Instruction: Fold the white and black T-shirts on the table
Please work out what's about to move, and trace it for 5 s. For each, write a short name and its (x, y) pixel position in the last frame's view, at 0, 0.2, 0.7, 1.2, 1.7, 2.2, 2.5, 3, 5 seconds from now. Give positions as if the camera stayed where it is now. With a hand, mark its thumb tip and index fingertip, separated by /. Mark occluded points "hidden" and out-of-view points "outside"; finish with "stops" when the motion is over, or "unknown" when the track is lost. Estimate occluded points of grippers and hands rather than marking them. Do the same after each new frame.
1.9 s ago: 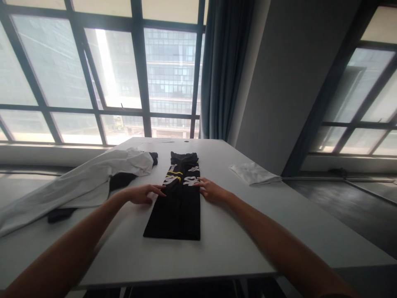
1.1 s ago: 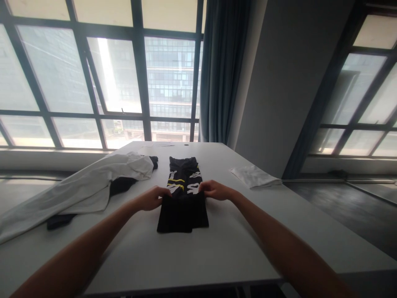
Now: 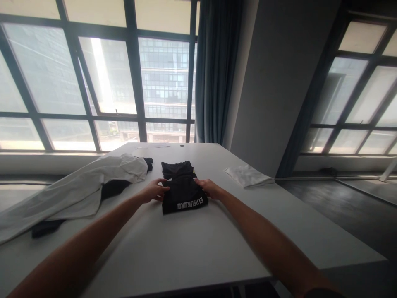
left hand: (172, 189)/(168, 182) (171, 187)/(168, 184) (177, 192)/(179, 188) (179, 196)/(174, 186) (182, 197)/(181, 187) (160, 208)/(171, 194) (166, 200)/(175, 197) (177, 192)/(178, 186) (178, 186)/(178, 181)
right hand: (191, 181)/(193, 187) (194, 185)/(196, 183) (196, 185)/(195, 182) (187, 191)/(189, 183) (185, 192)/(185, 184) (206, 197)/(198, 186) (206, 205)/(197, 196) (199, 168)/(199, 173) (181, 186)/(179, 181)

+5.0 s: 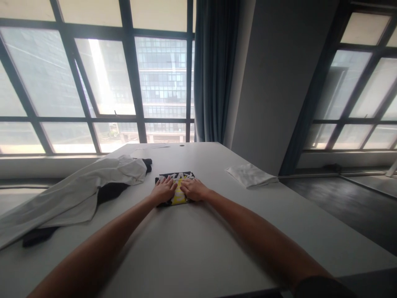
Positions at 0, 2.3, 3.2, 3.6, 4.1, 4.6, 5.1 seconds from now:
black T-shirt with white and yellow print: (177, 187) (250, 173) (254, 174) stops
white T-shirt: (73, 190) (73, 190) (73, 190) (73, 190) (64, 194) (95, 178) (125, 190)
left hand: (177, 187)/(177, 182) (170, 194)/(172, 191) (170, 195)/(171, 191) (169, 194)/(171, 192) (132, 167)/(126, 168) (174, 165)/(175, 164) (182, 163)/(178, 163)
right hand: (180, 187)/(178, 182) (265, 171)/(277, 169) (235, 174)/(241, 169) (231, 173)/(238, 166) (210, 177)/(211, 178) (209, 178)/(207, 172) (195, 171)/(196, 171)

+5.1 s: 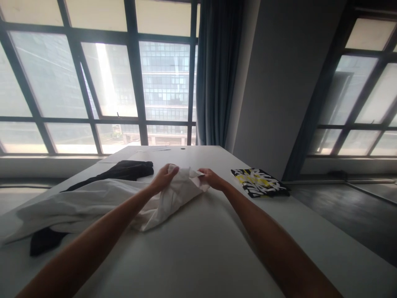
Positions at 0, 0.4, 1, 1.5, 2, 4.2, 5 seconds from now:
white T-shirt: (118, 201) (122, 202) (129, 206) (130, 201) (145, 197) (197, 206) (187, 209)
left hand: (181, 170)/(177, 169) (190, 193)/(184, 169) (203, 213)/(190, 216) (190, 185)/(188, 183) (145, 155)/(140, 154) (163, 207)/(163, 193) (117, 190)/(118, 191)
right hand: (195, 178)/(196, 178) (200, 159)/(202, 162) (205, 163)/(209, 168) (209, 155)/(210, 162) (211, 192)/(210, 185) (245, 190)/(252, 189) (251, 197)/(250, 192)

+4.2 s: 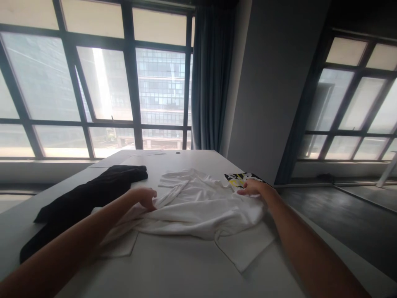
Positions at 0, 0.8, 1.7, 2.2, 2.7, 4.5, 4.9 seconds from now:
white T-shirt: (189, 211) (180, 215) (156, 216) (160, 199) (168, 201) (163, 191) (161, 194)
left hand: (155, 213)/(156, 199) (108, 196)/(109, 197) (86, 193)/(91, 193) unknown
right hand: (238, 194)/(244, 193) (243, 202)/(243, 197) (193, 179)/(192, 177) (204, 150)/(209, 147) (194, 183)/(198, 178) (221, 208)/(216, 197) (206, 223)/(206, 218)

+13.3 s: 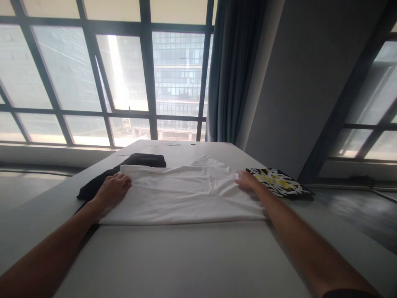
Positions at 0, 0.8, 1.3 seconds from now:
left hand: (131, 182)/(130, 183) (146, 194)/(146, 183) (140, 176)/(138, 169)
right hand: (236, 179)/(236, 172) (229, 180)/(229, 179) (225, 172)/(228, 173)

